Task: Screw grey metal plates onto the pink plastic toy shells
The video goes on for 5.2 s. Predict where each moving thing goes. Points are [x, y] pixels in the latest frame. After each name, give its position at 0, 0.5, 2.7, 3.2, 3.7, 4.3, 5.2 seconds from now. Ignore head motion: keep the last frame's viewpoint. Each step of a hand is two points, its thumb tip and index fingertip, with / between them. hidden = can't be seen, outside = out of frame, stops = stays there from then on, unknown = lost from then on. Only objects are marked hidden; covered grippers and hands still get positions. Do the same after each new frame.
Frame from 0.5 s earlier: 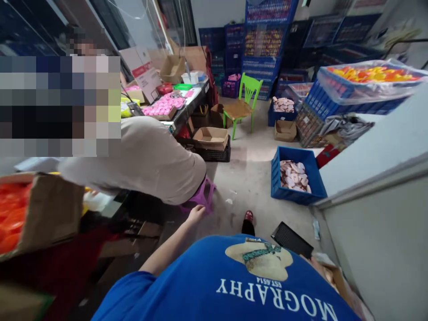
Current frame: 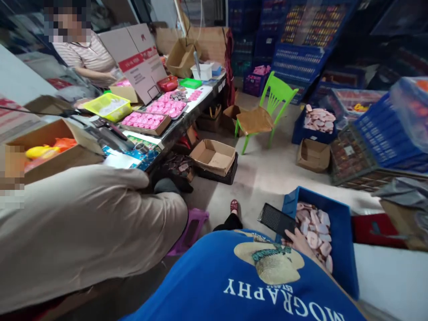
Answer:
black perforated tray: [278, 221] [277, 148] [180, 92] [179, 92] [183, 89] stops
right hand: [283, 227]/[283, 226] [280, 146]/[282, 149] unknown

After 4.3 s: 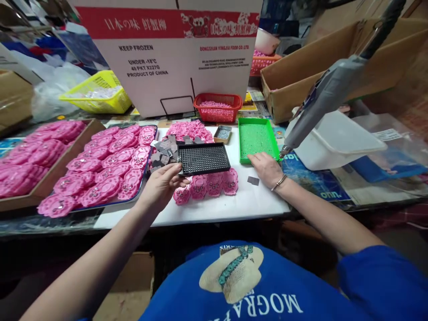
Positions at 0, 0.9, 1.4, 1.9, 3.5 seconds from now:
black perforated tray: [204, 159] [221, 153] [220, 156] [215, 152] [215, 152]
green plastic screw tray: [257, 140] [257, 140] [260, 146] [262, 150] [267, 139]
grey electric screwdriver: [324, 100] [324, 100] [324, 100] [324, 100] [327, 117]
left hand: [185, 166]/[184, 167] [207, 152]/[207, 155] [203, 154]/[202, 151] [269, 155]/[266, 139] [284, 198]/[281, 195]
right hand: [251, 162]/[247, 158] [307, 163]/[312, 146] unknown

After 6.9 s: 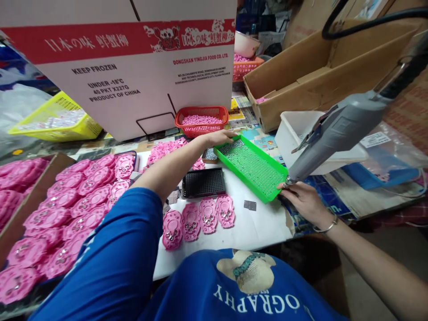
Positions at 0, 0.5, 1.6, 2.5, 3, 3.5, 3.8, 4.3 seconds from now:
green plastic screw tray: [251, 167] [265, 173] [256, 162] [244, 157] stops
grey electric screwdriver: [338, 135] [338, 135] [196, 138] [309, 174] [259, 159] stops
small tin of screws: [210, 155] [210, 155] [210, 155] [210, 155] [212, 154] [215, 149] [209, 163] [208, 167]
left hand: [233, 142]/[239, 137] [258, 160]/[277, 143] [207, 196]/[207, 178] [250, 212]/[255, 189] [208, 163]/[209, 164] [209, 157]/[213, 162] [205, 173]/[208, 178] [198, 198]/[184, 166]
right hand: [281, 189]/[278, 188] [282, 196]/[277, 194] [271, 178]/[271, 178] [297, 170]/[278, 155] [298, 166]/[308, 138] [221, 153]/[221, 150] [208, 162]/[211, 165] [210, 167]/[207, 158]

